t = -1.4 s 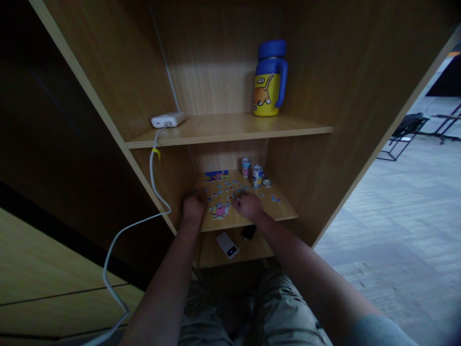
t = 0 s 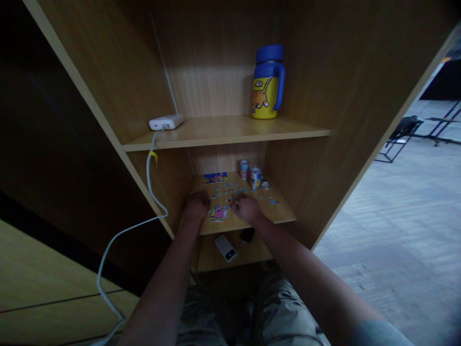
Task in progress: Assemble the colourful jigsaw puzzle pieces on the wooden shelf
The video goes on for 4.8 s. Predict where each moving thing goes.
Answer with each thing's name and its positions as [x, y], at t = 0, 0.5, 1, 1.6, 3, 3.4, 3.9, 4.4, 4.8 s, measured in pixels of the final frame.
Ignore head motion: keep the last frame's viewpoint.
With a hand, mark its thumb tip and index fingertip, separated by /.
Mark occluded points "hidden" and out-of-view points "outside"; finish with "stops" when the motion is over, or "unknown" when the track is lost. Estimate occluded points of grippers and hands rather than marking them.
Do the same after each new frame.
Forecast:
pink and blue puzzle piece: hidden hidden [206, 195] [211, 194] [231, 197] [234, 197] [232, 201] [231, 204] [230, 204]
left hand: [205, 196]/[205, 194] [206, 194]/[208, 192] [207, 194]/[207, 197] [210, 193]/[211, 194] [225, 203]/[229, 201] [224, 204]/[230, 204] [222, 207]/[228, 211] stops
right hand: [233, 204]/[236, 208] [233, 204]/[236, 208] [233, 204]/[236, 208] [233, 204]/[236, 209] [232, 200]/[230, 199] [236, 198]/[234, 197] [233, 201]/[230, 201] stops

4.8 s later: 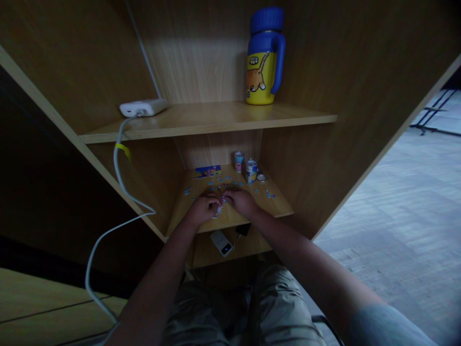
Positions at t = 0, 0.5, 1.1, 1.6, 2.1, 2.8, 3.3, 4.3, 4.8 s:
left hand: [216, 204]/[223, 209] [216, 204]/[223, 209] [216, 204]/[222, 208] [215, 202]/[221, 205] [225, 205]/[222, 205] [211, 194]/[212, 196] [210, 194]/[211, 195] [211, 196]/[213, 199] [211, 196]/[213, 199]
right hand: [225, 199]/[222, 199] [225, 200]/[222, 202] [225, 201]/[222, 202] [227, 197]/[225, 198] [228, 198]/[225, 199] [234, 192]/[233, 186] [237, 194]/[236, 188] [224, 185]/[228, 182] [226, 185]/[229, 184]

